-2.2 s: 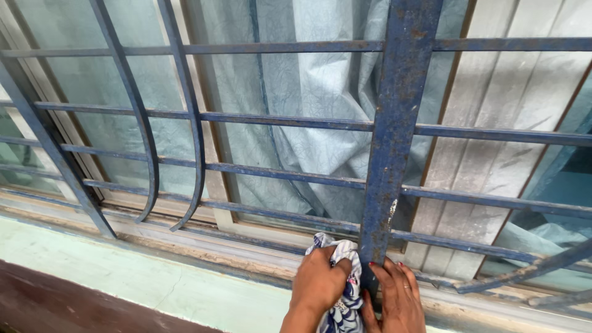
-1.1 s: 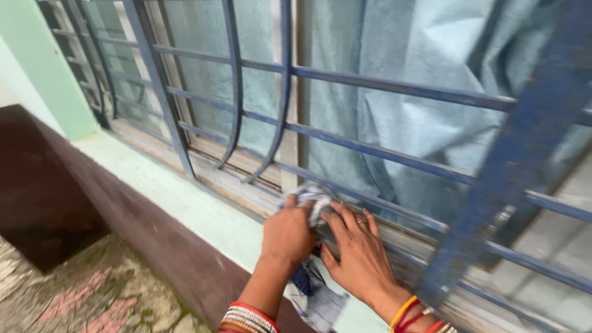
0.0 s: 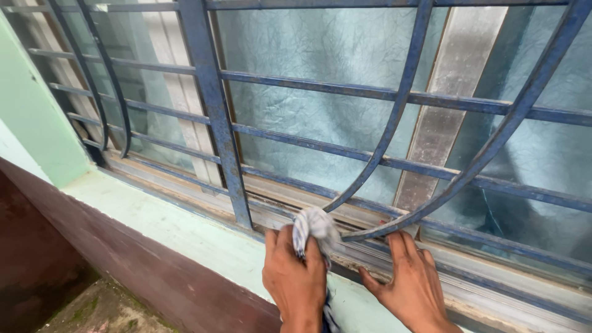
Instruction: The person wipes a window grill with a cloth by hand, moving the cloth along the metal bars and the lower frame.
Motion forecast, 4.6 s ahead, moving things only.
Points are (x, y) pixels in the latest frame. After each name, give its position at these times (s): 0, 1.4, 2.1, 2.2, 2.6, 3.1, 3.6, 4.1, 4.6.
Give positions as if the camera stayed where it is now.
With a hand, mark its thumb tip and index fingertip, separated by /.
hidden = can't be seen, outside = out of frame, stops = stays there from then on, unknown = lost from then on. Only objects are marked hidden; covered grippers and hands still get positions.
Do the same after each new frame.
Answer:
blue and white patterned cloth: (316, 236) (332, 293) outside outside outside outside outside outside outside
left hand: (319, 243)/(304, 229) (369, 291)/(361, 273) outside/(499, 324) outside/(503, 319) outside outside outside outside outside
right hand: (365, 273)/(387, 228) (480, 331)/(473, 294) outside/(511, 300) outside/(519, 317) outside outside outside outside outside

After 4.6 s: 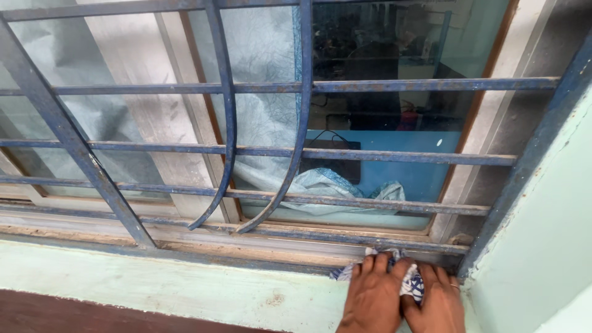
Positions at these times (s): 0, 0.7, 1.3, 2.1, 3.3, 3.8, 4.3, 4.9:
blue and white patterned cloth: (400, 273) (318, 260) (178, 250) (89, 239) outside outside outside outside
left hand: (397, 299)/(405, 260) (322, 281)/(315, 254) (180, 277)/(166, 250) (72, 259)/(76, 236) outside outside outside outside
right hand: (405, 295)/(418, 254) (341, 278)/(347, 244) (207, 272)/(212, 237) (121, 249)/(117, 230) (32, 254)/(35, 245) outside outside outside

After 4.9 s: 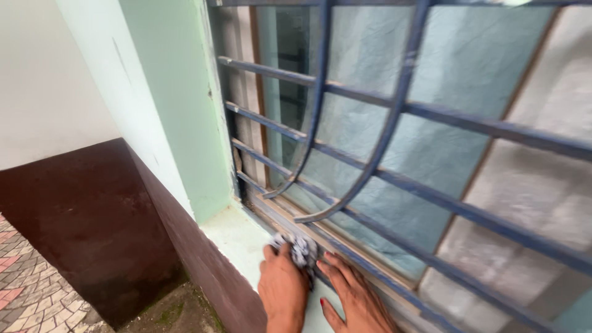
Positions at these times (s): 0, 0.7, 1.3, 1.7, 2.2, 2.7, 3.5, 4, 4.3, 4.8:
blue and white patterned cloth: (298, 250) (250, 207) (271, 187) (318, 221) (463, 307) outside (536, 292) (539, 231) (447, 197) (339, 142)
left hand: (302, 268)/(291, 243) (249, 216)/(247, 198) (263, 180)/(254, 180) (313, 215)/(293, 206) outside/(475, 309) outside (514, 313)/(543, 287) (519, 252)/(546, 223) (435, 235)/(450, 195) (323, 156)/(327, 137)
right hand: (325, 299)/(322, 259) (269, 253)/(274, 233) (319, 249)/(320, 241) (390, 274)/(391, 264) outside/(486, 326) outside outside outside (555, 319)/(575, 271) (399, 204)/(398, 161)

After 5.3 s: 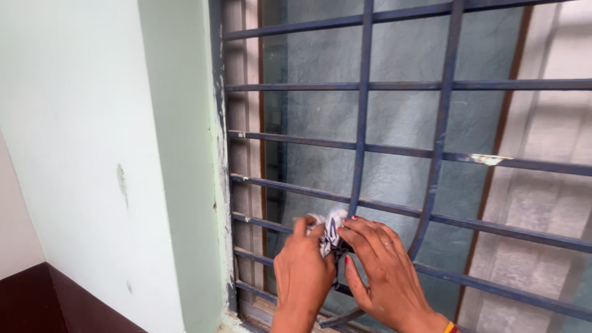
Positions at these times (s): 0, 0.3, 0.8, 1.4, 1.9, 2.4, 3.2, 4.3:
blue and white patterned cloth: (330, 231) (295, 221) (270, 221) (252, 243) (276, 266) (307, 260) (383, 294) outside
left hand: (317, 244)/(311, 220) (291, 231)/(295, 209) (270, 234)/(280, 214) (261, 268)/(251, 240) (284, 277)/(282, 258) (316, 277)/(313, 247) (410, 311)/(393, 277) outside
right hand: (349, 260)/(343, 229) (349, 248)/(356, 223) (338, 250)/(345, 227) (337, 254)/(347, 228) (337, 253)/(345, 229) (347, 263)/(353, 232) (446, 332)/(446, 300) outside

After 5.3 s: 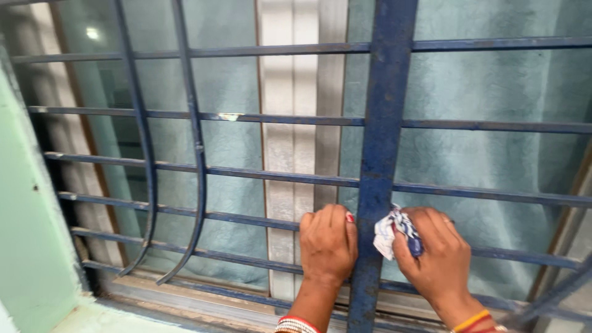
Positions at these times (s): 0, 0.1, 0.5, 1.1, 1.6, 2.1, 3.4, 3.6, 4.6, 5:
blue and white patterned cloth: (396, 233) (394, 235) (405, 242) (387, 236) (385, 233) (412, 239) (447, 252) (464, 256) (468, 250) (474, 260)
left hand: (350, 213)/(346, 212) (348, 217)/(344, 216) (341, 215)/(335, 219) (335, 211)/(330, 215) (349, 220)/(331, 223) (351, 222)/(330, 224) (355, 228)/(334, 227) (356, 231)/(336, 226) (354, 232)/(335, 227) (349, 228)/(332, 220)
right hand: (395, 232)/(402, 217) (394, 229)/(401, 215) (405, 225)/(407, 208) (379, 245)/(396, 213) (378, 242)/(393, 211) (404, 239)/(408, 211) (434, 253)/(442, 228) (446, 255)/(440, 234) (454, 258)/(477, 234) (457, 251)/(473, 227)

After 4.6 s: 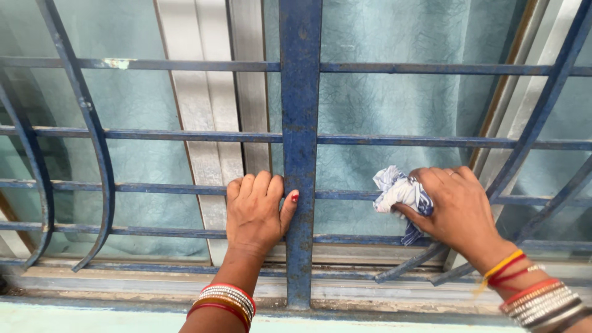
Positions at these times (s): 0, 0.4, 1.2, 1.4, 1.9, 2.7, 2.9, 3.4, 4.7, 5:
blue and white patterned cloth: (403, 197) (409, 206) (372, 196) (313, 196) (389, 186) (276, 203) (276, 182) (200, 173) (192, 229) (226, 233)
left hand: (297, 191)/(278, 187) (292, 187)/(274, 181) (296, 191)/(278, 186) (294, 192)/(277, 187) (297, 198)/(279, 188) (291, 237)/(286, 196) (300, 233)/(289, 187) (216, 188)/(188, 159) (207, 251)/(180, 217) (223, 259)/(223, 214)
right hand: (391, 206)/(411, 182) (395, 199)/(409, 176) (375, 214)/(372, 173) (307, 213)/(317, 171) (394, 198)/(405, 163) (277, 200)/(288, 166) (277, 173)/(303, 144) (250, 214)/(267, 175) (265, 210)/(273, 195) (266, 211)/(270, 194)

